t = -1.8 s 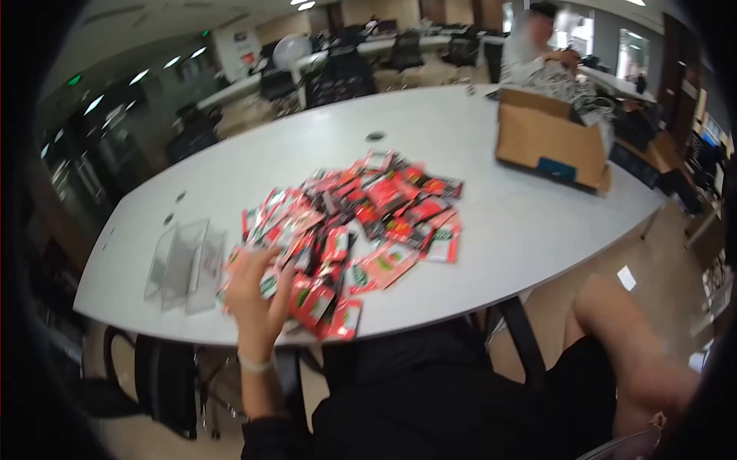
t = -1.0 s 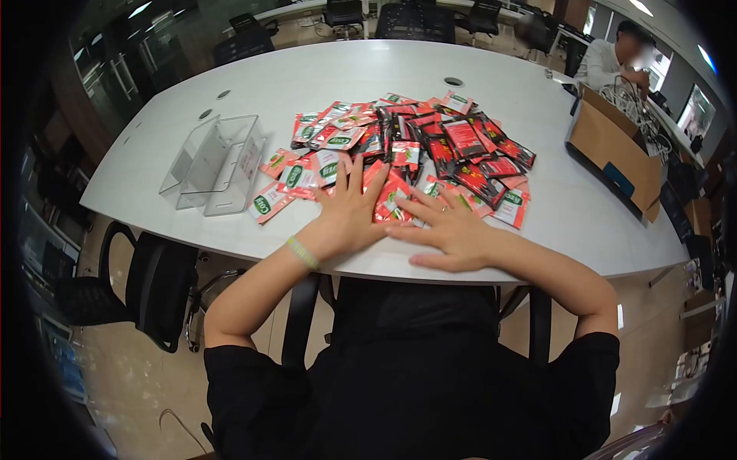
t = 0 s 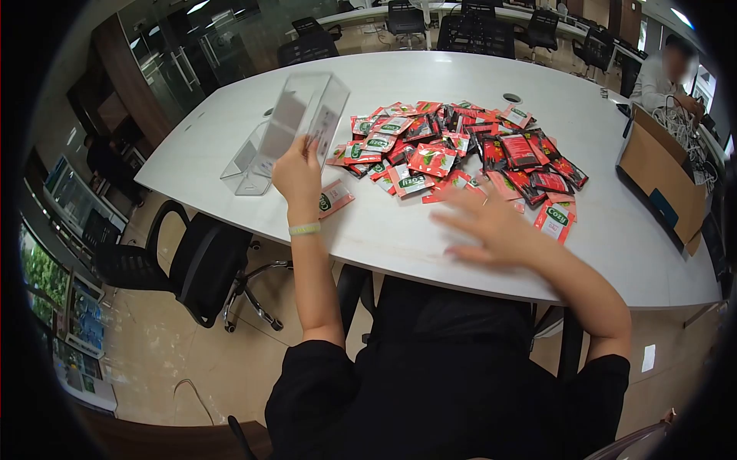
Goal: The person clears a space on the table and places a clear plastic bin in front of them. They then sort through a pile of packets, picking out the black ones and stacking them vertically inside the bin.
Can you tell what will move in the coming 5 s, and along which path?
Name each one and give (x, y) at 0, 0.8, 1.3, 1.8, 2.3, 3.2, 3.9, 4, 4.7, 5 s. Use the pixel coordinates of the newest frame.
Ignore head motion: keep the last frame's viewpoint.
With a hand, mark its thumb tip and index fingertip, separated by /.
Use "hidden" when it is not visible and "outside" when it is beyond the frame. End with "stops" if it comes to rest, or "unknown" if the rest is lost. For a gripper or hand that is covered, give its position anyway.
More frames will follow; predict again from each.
clear plastic bin: (302, 121) (492, 245) (489, 247) (489, 247) (489, 247) (490, 241) (484, 250) stops
black and red coffee packet: (518, 151) (518, 151) (518, 151) (518, 151) (517, 149) (502, 148) (486, 179) stops
black and red coffee packet: (550, 182) (550, 182) (550, 182) (550, 182) hidden hidden hidden hidden (539, 193) (532, 183)
left hand: (314, 144)/(311, 141) (461, 287)/(465, 277) (439, 161)/(443, 150) (446, 168)/(458, 155) (450, 180)/(453, 166) (486, 164)/(497, 158) (481, 176)/(484, 170) (482, 179)/(486, 175) stops
right hand: (452, 251)/(437, 217) (532, 166)/(532, 153) (586, 167)/(591, 159) (583, 164)/(586, 161) (514, 164)/(532, 160) (497, 155)/(512, 121) (491, 176)/(491, 151) (496, 173)/(493, 151) (525, 183)/(530, 165) (524, 181)/(537, 178)

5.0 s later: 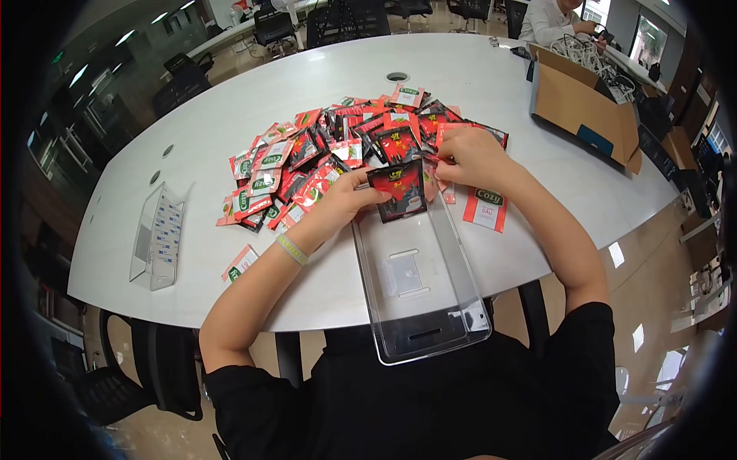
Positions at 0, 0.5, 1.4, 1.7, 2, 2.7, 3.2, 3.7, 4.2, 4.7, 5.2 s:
black and red coffee packet: (398, 191) (406, 189) (404, 191) (406, 208) hidden hidden hidden hidden hidden hidden hidden
black and red coffee packet: (447, 168) (442, 140) (441, 137) (405, 173) (406, 188) (407, 196) (407, 197) (406, 194) hidden hidden hidden
black and red coffee packet: hidden hidden hidden hidden hidden (476, 159) (476, 139) (449, 92) (404, 201) (411, 193) (416, 199)
left hand: (391, 194)/(396, 183) (399, 190)/(401, 190) (399, 192)/(396, 193) (391, 191)/(399, 184) (375, 176)/(391, 167) (392, 181)/(398, 159) (391, 176)/(388, 195) (389, 175)/(378, 203) (389, 172)/(383, 198) (373, 166)/(387, 187) (392, 198)/(393, 196)
right hand: (438, 171)/(452, 162) (446, 117)/(444, 127) (449, 116)/(444, 85) (418, 154)/(420, 132) (415, 172)/(418, 151) (473, 152)/(475, 131) (477, 133)/(478, 130) (483, 81)/(470, 84) (426, 219)/(405, 193) (420, 238)/(398, 223) (423, 260)/(407, 235)

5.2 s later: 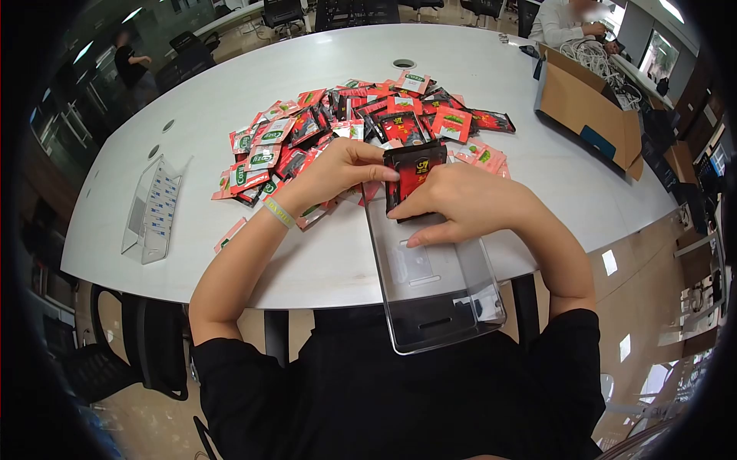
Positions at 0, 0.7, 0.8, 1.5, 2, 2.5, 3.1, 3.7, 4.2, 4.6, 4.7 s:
black and red coffee packet: (416, 181) (419, 180) (420, 178) (423, 180) (408, 173) (408, 173) (406, 197) hidden hidden hidden hidden
black and red coffee packet: (493, 121) (493, 121) (493, 121) (493, 121) (498, 132) (496, 84) (399, 149) (407, 185) (414, 177) (410, 187) (409, 191)
left hand: (391, 178)/(393, 177) (387, 182)/(389, 169) (386, 190)/(387, 175) (413, 172)/(414, 166) (398, 167)/(395, 163) (398, 164)/(397, 158) (389, 164)/(394, 150) (387, 168)/(395, 148) (327, 404)/(394, 372) unknown
right hand: (419, 243)/(404, 217) (417, 243)/(405, 215) (418, 240)/(407, 214) (487, 88)/(484, 81) (498, 133)/(513, 126) (500, 80)/(502, 76) (413, 144)/(406, 131) (410, 205)/(376, 128) (417, 193)/(377, 126) unknown

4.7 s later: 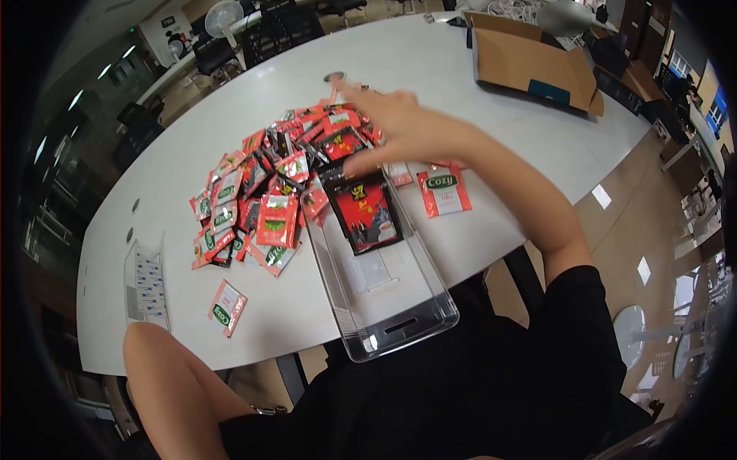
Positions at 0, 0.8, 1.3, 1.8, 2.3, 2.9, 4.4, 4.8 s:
black and red coffee packet: hidden (390, 103) (397, 104) (387, 104) (405, 86) (358, 214) (370, 186) (372, 185)

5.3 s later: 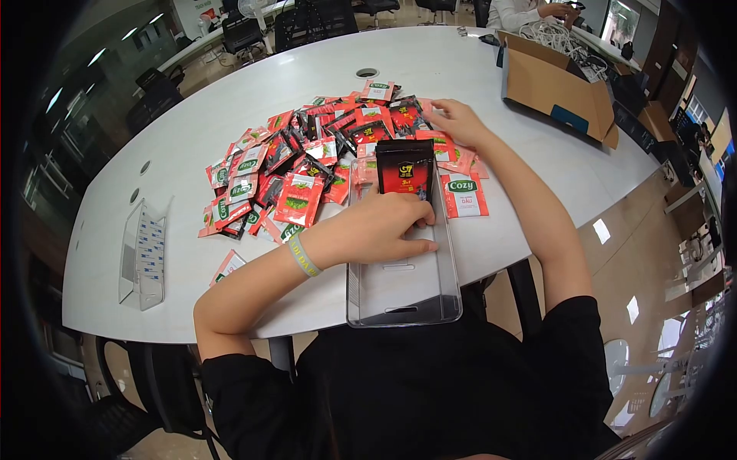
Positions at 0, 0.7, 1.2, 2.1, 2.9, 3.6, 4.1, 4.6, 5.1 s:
black and red coffee packet: (405, 174) (405, 172) (404, 190) hidden hidden hidden hidden hidden hidden
black and red coffee packet: (415, 106) (438, 88) (397, 151) (404, 176) (404, 186) stops
left hand: (434, 251)/(423, 225) (431, 252)/(424, 226) (431, 254)/(424, 226) (425, 243)/(401, 233) (426, 247)/(401, 236) (425, 255)/(409, 231) (429, 255)/(407, 234) (433, 257)/(416, 239) (430, 248)/(414, 233)
right hand: (424, 116)/(429, 103) (442, 89)/(445, 76) (410, 143)/(399, 112) (422, 171)/(398, 134) (407, 167)/(380, 137) (412, 110)/(407, 105) (375, 140)/(401, 132) (398, 118)/(415, 112) (408, 110)/(419, 91)

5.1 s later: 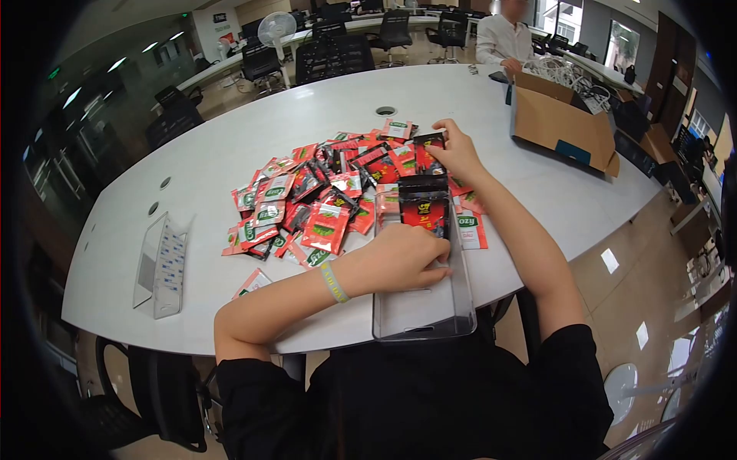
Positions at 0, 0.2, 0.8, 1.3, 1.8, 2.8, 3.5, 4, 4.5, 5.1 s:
right hand: (426, 148)/(436, 131) (423, 157)/(425, 139) (427, 142)/(431, 124) (422, 159)/(418, 142) (408, 184)/(404, 175) (410, 196)/(405, 175) (412, 195)/(406, 177) (410, 189)/(405, 177) stops

